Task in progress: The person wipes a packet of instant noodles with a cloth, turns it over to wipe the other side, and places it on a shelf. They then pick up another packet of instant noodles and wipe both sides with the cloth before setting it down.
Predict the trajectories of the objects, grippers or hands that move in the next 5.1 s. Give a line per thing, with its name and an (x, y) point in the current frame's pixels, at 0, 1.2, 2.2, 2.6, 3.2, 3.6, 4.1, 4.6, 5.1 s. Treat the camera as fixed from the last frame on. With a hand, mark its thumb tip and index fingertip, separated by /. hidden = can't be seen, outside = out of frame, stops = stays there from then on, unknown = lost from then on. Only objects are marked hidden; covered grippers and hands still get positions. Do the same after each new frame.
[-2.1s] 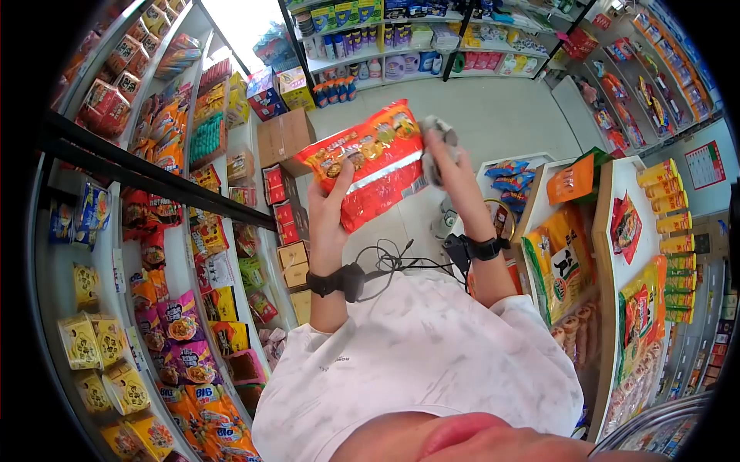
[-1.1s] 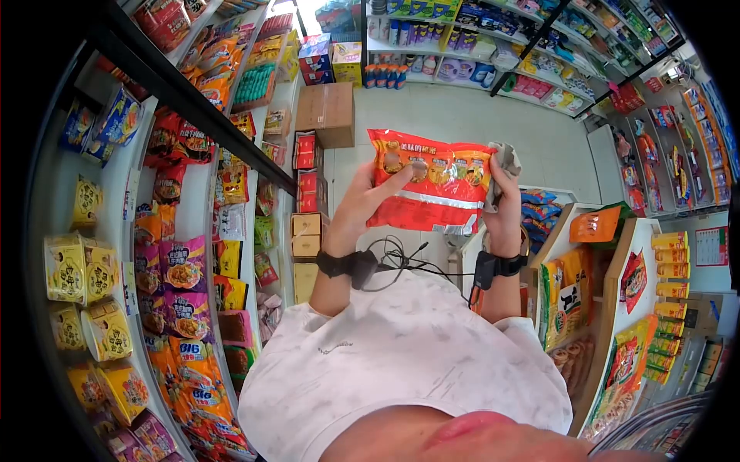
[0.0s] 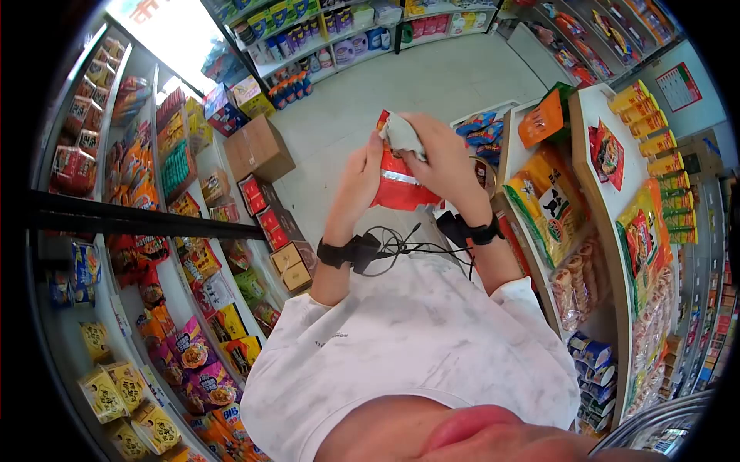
red instant noodle packet: (401, 177) (435, 115) (394, 94) (421, 110) (513, 84) (609, 169) (604, 150) stops
grey cloth: (404, 135) (522, 157) (476, 118) (498, 151) (596, 175) (633, 208) (636, 172) (597, 145) (289, 194)
left hand: (374, 133)/(393, 158) (457, 117)/(455, 111) (383, 117)/(393, 97) (413, 120)/(425, 106) (563, 134)/(553, 104) (612, 185)/(648, 183) (610, 175)/(630, 148) (538, 137)/(535, 111) (277, 212)/(271, 208)
right hand: (401, 142)/(404, 118) (527, 140)/(516, 134) (464, 118)/(463, 107) (492, 148)/(483, 145) (608, 178)/(597, 165) (639, 194)/(634, 185) (634, 175)/(644, 166) (609, 145)/(603, 136) (296, 190)/(289, 180)

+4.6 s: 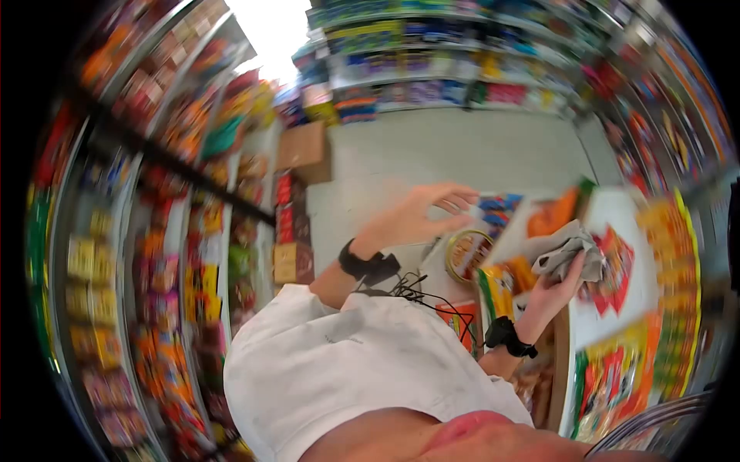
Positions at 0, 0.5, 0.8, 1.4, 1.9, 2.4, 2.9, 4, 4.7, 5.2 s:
grey cloth: (569, 253) (252, 198) (223, 202) (190, 184) (188, 181) (186, 183) (184, 178) (261, 117) (243, 141) (240, 147)
red instant noodle packet: hidden hidden (171, 187) (171, 187) (173, 186) (160, 192) (164, 196) (231, 137) (226, 131) (215, 159)
left hand: (465, 221)/(476, 192) (240, 207)/(240, 202) (193, 215)/(201, 215) (173, 208)/(175, 205) (176, 194)/(180, 200) (160, 208)/(160, 213) (173, 212)/(168, 212) (210, 143)/(215, 137) (211, 130)/(223, 124) (192, 156)/(201, 149)
right hand: (583, 257)/(584, 245) (255, 197)/(259, 188) (219, 200)/(223, 195) (186, 181)/(187, 186) (185, 178)/(185, 182) (181, 174)/(181, 183) (178, 182)/(180, 184) (247, 119)/(252, 120) (246, 158)/(226, 133) (227, 158)/(233, 152)

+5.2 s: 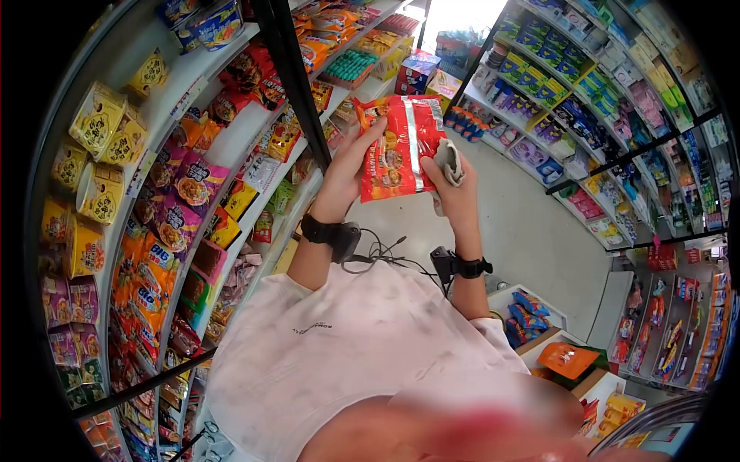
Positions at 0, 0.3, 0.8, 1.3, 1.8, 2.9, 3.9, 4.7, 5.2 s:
grey cloth: (447, 169) (418, 184) (384, 228) (412, 177) (445, 181) (509, 196) (500, 207) (491, 256) (554, 331)
red instant noodle packet: (400, 147) (360, 144) (312, 156) (305, 161) (374, 187) (438, 191) (428, 202) (420, 234) (544, 295)
left hand: (378, 119)/(388, 114) (329, 117)/(342, 111) (281, 132)/(303, 124) (292, 147)/(301, 130) (320, 174)/(317, 130) unknown
right hand: (424, 166)/(430, 160) (390, 186)/(401, 168) (357, 221)/(367, 199) (408, 162)/(405, 165) (423, 166)/(428, 162) (489, 184)/(493, 175) (484, 192)/(488, 184) (473, 237)/(485, 232) (555, 302)/(558, 302)

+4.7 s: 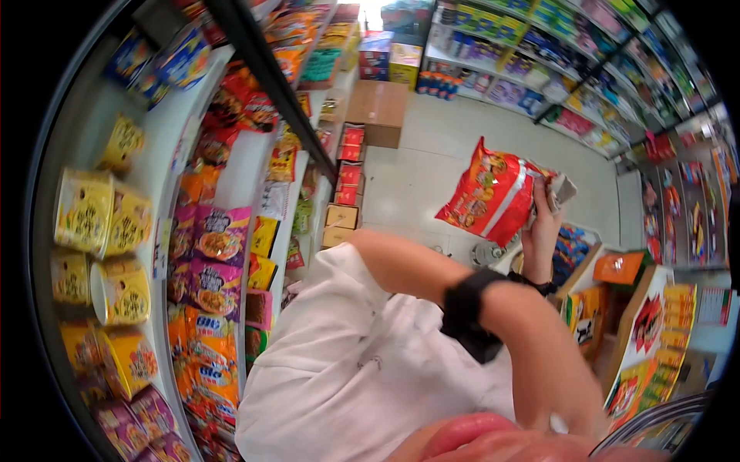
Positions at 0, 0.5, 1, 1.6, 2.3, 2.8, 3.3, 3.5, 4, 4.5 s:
grey cloth: (558, 193) (626, 237) (637, 252) (635, 269) (592, 303) (598, 335) (608, 392) (613, 395) (609, 376) (595, 378)
red instant noodle packet: (494, 194) (646, 225) (652, 244) (633, 275) (595, 296) (620, 341) (634, 394) (641, 397) (629, 375) (629, 361)
right hand: (539, 181)/(544, 174) (620, 213)/(622, 213) (624, 257)/(644, 228) (649, 269)/(639, 254) (596, 288)/(598, 282) (598, 330)/(609, 324) (613, 388)/(610, 385) (619, 395)/(619, 385) (611, 372)/(610, 364) (592, 373)/(596, 364)

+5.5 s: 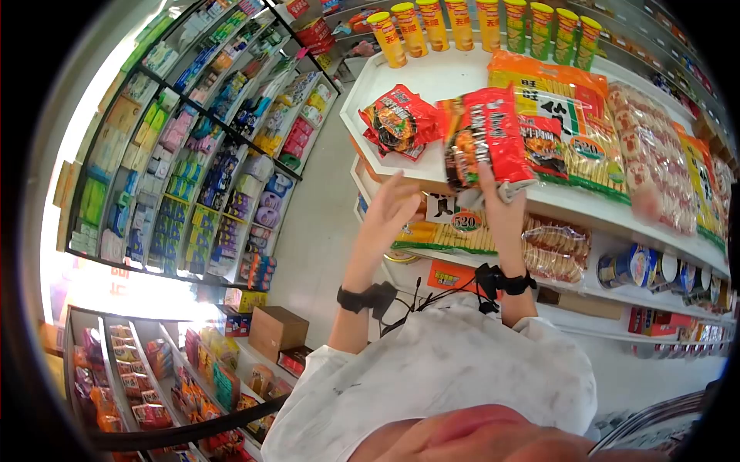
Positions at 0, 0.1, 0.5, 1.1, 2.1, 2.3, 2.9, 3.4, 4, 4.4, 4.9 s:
grey cloth: (512, 189) (508, 179) (486, 156) (313, 263) (243, 429) (240, 431) (236, 429) (233, 442) (217, 422) (199, 380) (202, 324)
red instant noodle packet: (484, 140) (495, 134) (473, 130) (426, 125) stops
red instant noodle packet: hidden hidden hidden hidden (222, 442) (219, 440) (219, 448) outside (223, 455) (193, 411) (188, 358)
left hand: (414, 198)/(405, 174) (400, 203)/(400, 183) (322, 235)/(326, 225) (241, 389)/(238, 384) (244, 450)/(244, 448) (238, 443)/(241, 442) (233, 453)/(239, 453) outside (233, 461)/(232, 455) (201, 421)/(202, 416) (194, 374)/(196, 368)
right hand: (483, 168)/(486, 165) (492, 157)/(493, 158) (473, 146)/(474, 156) (301, 258)/(308, 242) (237, 429)/(240, 431) (237, 431)/(240, 432) (226, 426)/(235, 428) (237, 448)/(238, 446) (220, 430)/(216, 426) (198, 388)/(201, 387) (200, 333)/(201, 332)

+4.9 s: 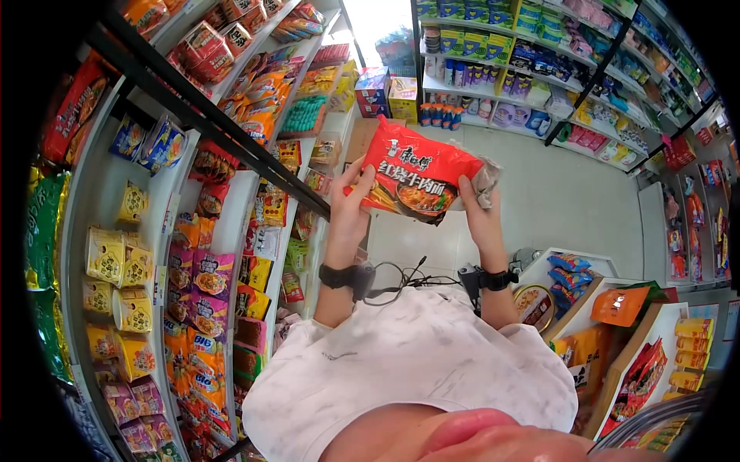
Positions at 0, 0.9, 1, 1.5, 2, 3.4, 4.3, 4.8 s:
grey cloth: (483, 184) (436, 192) (412, 206) (322, 248) (359, 234) (385, 206) (354, 255) (499, 275)
red instant noodle packet: (416, 172) (380, 172) (354, 184) (255, 234) (283, 234) (315, 251) (303, 282) (463, 318)
left hand: (365, 167)/(371, 157) (342, 180)/(347, 167) (317, 187)/(327, 171) (280, 236)/(289, 213) (273, 226)/(286, 211) (298, 210)/(315, 214) (318, 251)/(324, 245) (473, 311)/(475, 280)
right hand: (463, 178)/(459, 174) (431, 190)/(424, 180) (407, 201)/(404, 191) (340, 251)/(317, 234) (346, 238)/(350, 237) (372, 204)/(372, 200) (351, 266)/(351, 253) (489, 282)/(494, 270)

